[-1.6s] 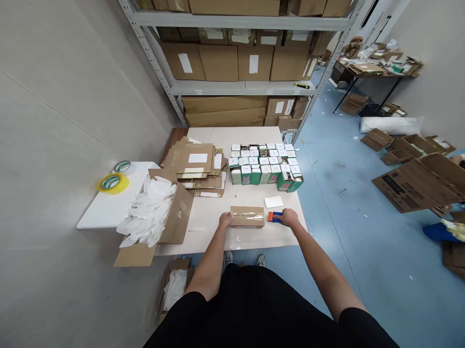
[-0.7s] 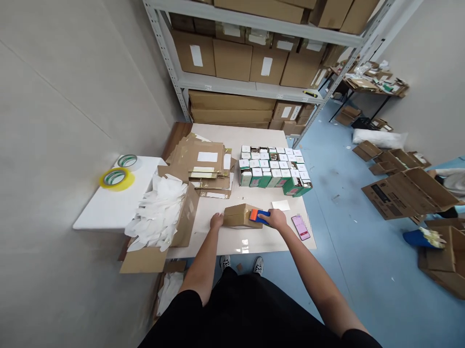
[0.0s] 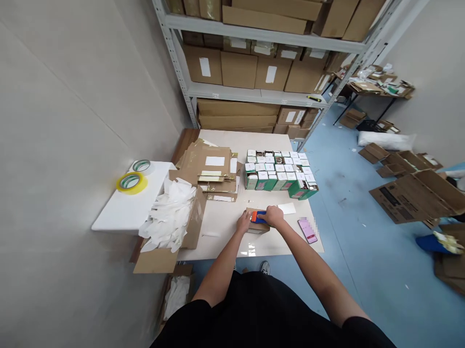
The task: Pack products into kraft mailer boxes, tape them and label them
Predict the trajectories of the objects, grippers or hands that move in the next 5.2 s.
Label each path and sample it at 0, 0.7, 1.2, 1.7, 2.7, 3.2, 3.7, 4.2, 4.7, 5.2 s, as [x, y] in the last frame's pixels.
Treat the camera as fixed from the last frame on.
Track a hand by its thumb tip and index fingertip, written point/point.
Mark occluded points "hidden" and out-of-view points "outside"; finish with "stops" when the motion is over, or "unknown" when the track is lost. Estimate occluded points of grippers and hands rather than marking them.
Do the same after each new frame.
small kraft mailer box: [256, 223] [271, 223] [253, 220] [251, 225] [260, 224] [259, 224] [256, 223] [242, 220] [237, 219] [253, 219]
orange and blue tape dispenser: [259, 217] [300, 226] [268, 219] [247, 220] [268, 221] [298, 225] [291, 226] [260, 218] [243, 215] [274, 215]
left hand: [250, 211]/[249, 211] [266, 214]/[262, 214] [241, 211]/[238, 209] [239, 216]/[240, 217] [248, 216]/[244, 213] [248, 215]/[244, 213] [242, 215]/[242, 216] [228, 210]/[224, 209] [229, 207]/[227, 205] [245, 210]/[241, 207]
right hand: [257, 216]/[267, 213] [300, 225]/[308, 226] [269, 218]/[277, 221] [246, 219]/[255, 218] [268, 221]/[276, 219] [298, 224]/[305, 224] [291, 225]/[298, 226] [260, 216]/[268, 217] [242, 214]/[251, 211] [273, 216]/[282, 215]

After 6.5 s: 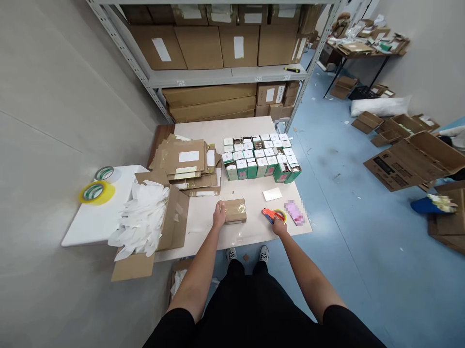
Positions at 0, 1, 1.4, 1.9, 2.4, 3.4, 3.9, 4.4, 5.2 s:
small kraft mailer box: [233, 211] [236, 202] stops
white adhesive label: [272, 193] [272, 193] [272, 193] [272, 193] [270, 193] [271, 191] [274, 189] [262, 183] [273, 178]
left hand: [222, 203]/[221, 200] [229, 212]/[227, 201] [230, 208]/[231, 200] [256, 198]/[257, 193] unknown

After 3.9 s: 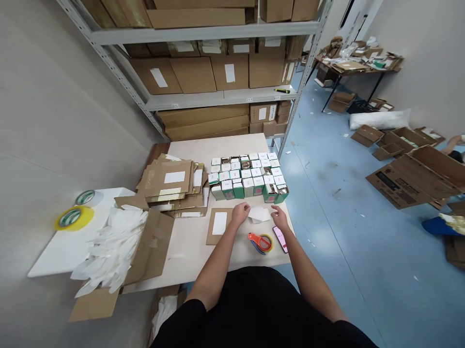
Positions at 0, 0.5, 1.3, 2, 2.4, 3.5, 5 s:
white adhesive label: [259, 214] [243, 209] [254, 205] [236, 197] [238, 197] [240, 201] [177, 255]
left hand: [251, 208]/[252, 207] [235, 203]/[238, 203] [248, 216]/[251, 215] [231, 206]/[229, 205] [233, 205]/[231, 204] [237, 208]/[231, 200] [164, 263]/[172, 257]
right hand: [272, 214]/[270, 207] [254, 215]/[255, 215] [254, 207]/[250, 209] [250, 212]/[248, 211] [251, 211]/[251, 212] [252, 213]/[250, 215] [179, 255]/[186, 254]

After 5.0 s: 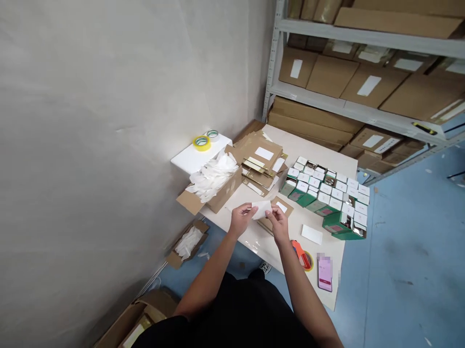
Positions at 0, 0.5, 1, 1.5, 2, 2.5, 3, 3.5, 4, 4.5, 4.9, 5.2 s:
small kraft mailer box: [278, 213] [278, 213] [278, 213] [278, 213] [278, 213] [278, 213] [278, 213] [278, 213] [278, 213] [278, 213] [271, 207] [263, 201]
white adhesive label: [261, 209] [123, 224] [54, 284] [78, 278] [126, 217] [233, 202] [286, 205] [279, 206] [276, 208] [275, 208] [272, 204] hidden
label backing paper: [266, 209] [181, 220] [153, 241] hidden hidden hidden hidden hidden hidden hidden hidden hidden
left hand: [257, 208]/[257, 208] [130, 225]/[139, 223] [65, 283]/[83, 278] [87, 278]/[103, 275] [145, 226]/[151, 227] [236, 216]/[238, 204] [276, 213]/[271, 198] [272, 210]/[270, 202] [270, 212]/[271, 206] [268, 212]/[273, 208] [264, 217]/[269, 211] [258, 211]/[257, 200]
right hand: [267, 211]/[267, 213] [181, 220]/[188, 221] [150, 240]/[156, 239] [149, 237]/[156, 236] [158, 227]/[161, 230] [238, 208]/[235, 211] [283, 216]/[279, 219] [278, 214]/[283, 216] [277, 219]/[279, 220] [275, 219]/[281, 226] [275, 215]/[276, 219] [268, 212]/[271, 212]

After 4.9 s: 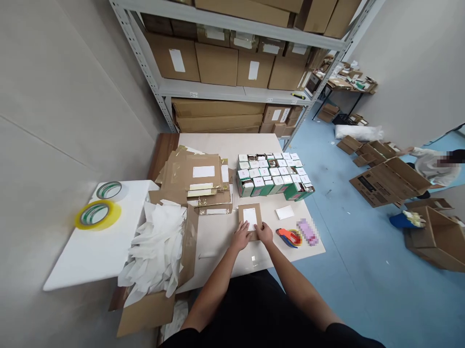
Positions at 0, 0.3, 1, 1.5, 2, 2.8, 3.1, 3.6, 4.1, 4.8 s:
small kraft mailer box: [250, 220] [239, 222] [247, 219] [243, 253] outside outside outside outside outside hidden
white adhesive label: [250, 218] hidden hidden hidden hidden hidden hidden outside hidden hidden
left hand: [251, 235]/[250, 224] [242, 236]/[233, 224] [253, 234]/[235, 221] [260, 273]/[233, 269] outside outside outside outside [232, 295]/[218, 288] [260, 210]/[254, 203]
right hand: [257, 225]/[260, 227] [251, 229]/[252, 224] [258, 228]/[256, 216] [264, 258]/[255, 245] outside unknown

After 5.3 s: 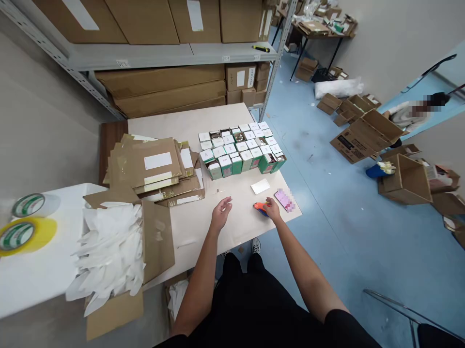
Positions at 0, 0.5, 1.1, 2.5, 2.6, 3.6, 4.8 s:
orange and blue tape dispenser: [262, 208] [266, 209] [261, 209] [160, 232] [118, 248] outside outside
left hand: [232, 204]/[231, 198] [238, 217]/[237, 213] [259, 201]/[256, 198] [75, 280]/[66, 266] [25, 314]/[19, 300] outside [225, 185]/[226, 178]
right hand: [263, 205]/[265, 199] [263, 210]/[270, 210] [270, 219]/[268, 215] [171, 235]/[178, 230] [137, 249]/[148, 242] [22, 306]/[12, 295] [255, 180]/[258, 172]

